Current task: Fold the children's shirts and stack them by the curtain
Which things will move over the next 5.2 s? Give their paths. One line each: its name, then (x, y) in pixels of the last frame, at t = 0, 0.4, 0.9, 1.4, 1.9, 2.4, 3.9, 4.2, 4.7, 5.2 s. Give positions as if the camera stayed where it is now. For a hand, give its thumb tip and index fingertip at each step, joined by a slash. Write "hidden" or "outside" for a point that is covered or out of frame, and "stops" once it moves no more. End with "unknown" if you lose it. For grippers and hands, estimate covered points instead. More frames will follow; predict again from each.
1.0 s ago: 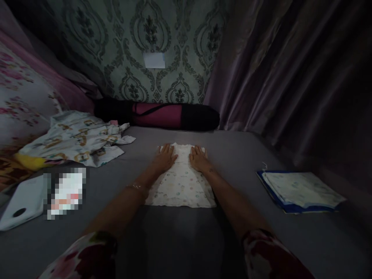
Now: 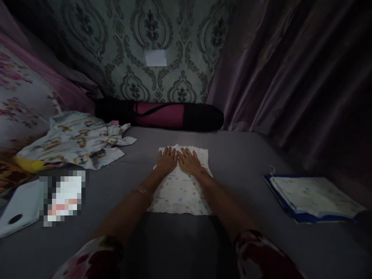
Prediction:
white dotted child's shirt: (183, 181) (183, 181) (183, 181) (183, 181) (181, 183) (181, 183) (181, 180) (181, 184) (182, 193) (184, 174)
left hand: (176, 156)/(174, 150) (171, 160)/(168, 152) (170, 177)/(169, 164) (156, 214)/(162, 196) (153, 215)/(157, 216) (145, 211)/(151, 212) (142, 203)/(152, 198) (131, 213)/(148, 204) (134, 215)/(144, 211) (155, 165)/(156, 166)
right hand: (179, 159)/(177, 152) (193, 157)/(196, 149) (197, 175)/(196, 164) (208, 214)/(202, 197) (216, 216)/(204, 216) (219, 213)/(207, 208) (221, 207)/(209, 201) (229, 217)/(211, 209) (234, 229)/(217, 223) (213, 164)/(212, 166)

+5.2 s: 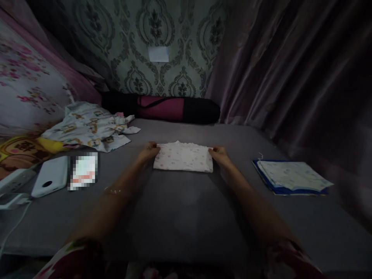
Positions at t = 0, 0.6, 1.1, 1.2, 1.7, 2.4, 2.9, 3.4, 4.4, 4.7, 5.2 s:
left hand: (159, 149)/(159, 150) (162, 147)/(162, 143) (163, 148)/(162, 144) (162, 146)/(161, 144) (182, 151)/(181, 146) (175, 152)/(172, 145) (173, 151)/(168, 145) (172, 151)/(167, 145) (180, 152)/(178, 145) (183, 155)/(183, 148) (164, 152)/(165, 148)
right hand: (210, 149)/(208, 151) (208, 145)/(206, 146) (207, 146)/(208, 148) (207, 146)/(208, 148) (183, 153)/(183, 145) (188, 152)/(192, 145) (195, 153)/(200, 146) (196, 152)/(200, 146) (187, 152)/(190, 145) (185, 153)/(186, 146) (177, 149)/(179, 142)

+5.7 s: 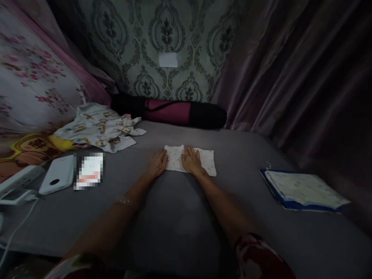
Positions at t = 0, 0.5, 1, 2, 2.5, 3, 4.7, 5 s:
left hand: (166, 156)/(167, 151) (163, 154)/(165, 151) (164, 156)/(166, 152) (160, 154)/(163, 151) stops
right hand: (183, 155)/(185, 148) (190, 156)/(194, 148) (200, 156)/(204, 150) (177, 155)/(181, 149) (168, 154)/(172, 147) (162, 155)/(163, 147) (204, 155)/(203, 153) (206, 152)/(207, 151)

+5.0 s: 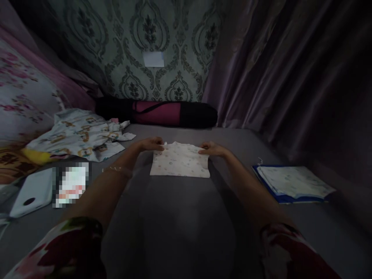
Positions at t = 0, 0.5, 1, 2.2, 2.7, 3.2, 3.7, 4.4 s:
white dotted child's shirt: (181, 160) (186, 143) (185, 170) stops
left hand: (164, 150)/(163, 147) (161, 139)/(163, 138) (158, 177)/(165, 175) (162, 170)/(163, 162) (158, 167)/(159, 161) (155, 167)/(157, 160) (152, 164)/(154, 158) (159, 168)/(161, 161)
right hand: (198, 153)/(199, 152) (212, 145)/(207, 142) (214, 180)/(204, 179) (181, 167)/(184, 159) (170, 166)/(174, 157) (165, 165)/(169, 157) (157, 164)/(160, 155) (169, 165)/(169, 156)

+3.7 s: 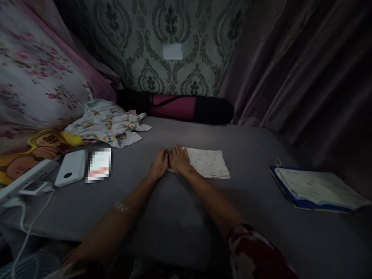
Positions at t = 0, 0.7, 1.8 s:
left hand: (167, 155)/(169, 150) (174, 159)/(175, 153) (177, 163)/(180, 156)
right hand: (172, 155)/(174, 147) (183, 157)/(183, 149) (192, 158)/(196, 151)

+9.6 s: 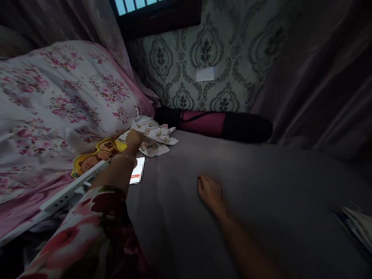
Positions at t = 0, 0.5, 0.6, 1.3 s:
white cartoon-print child's shirt: (151, 136) (166, 133) (174, 139) (195, 161)
left hand: (142, 133)/(137, 133) (166, 120)/(168, 119) (172, 126)/(175, 123) (202, 158)/(202, 158)
right hand: (201, 180)/(198, 179) (201, 181)/(198, 180) (201, 181)/(198, 179) (215, 169)/(213, 161)

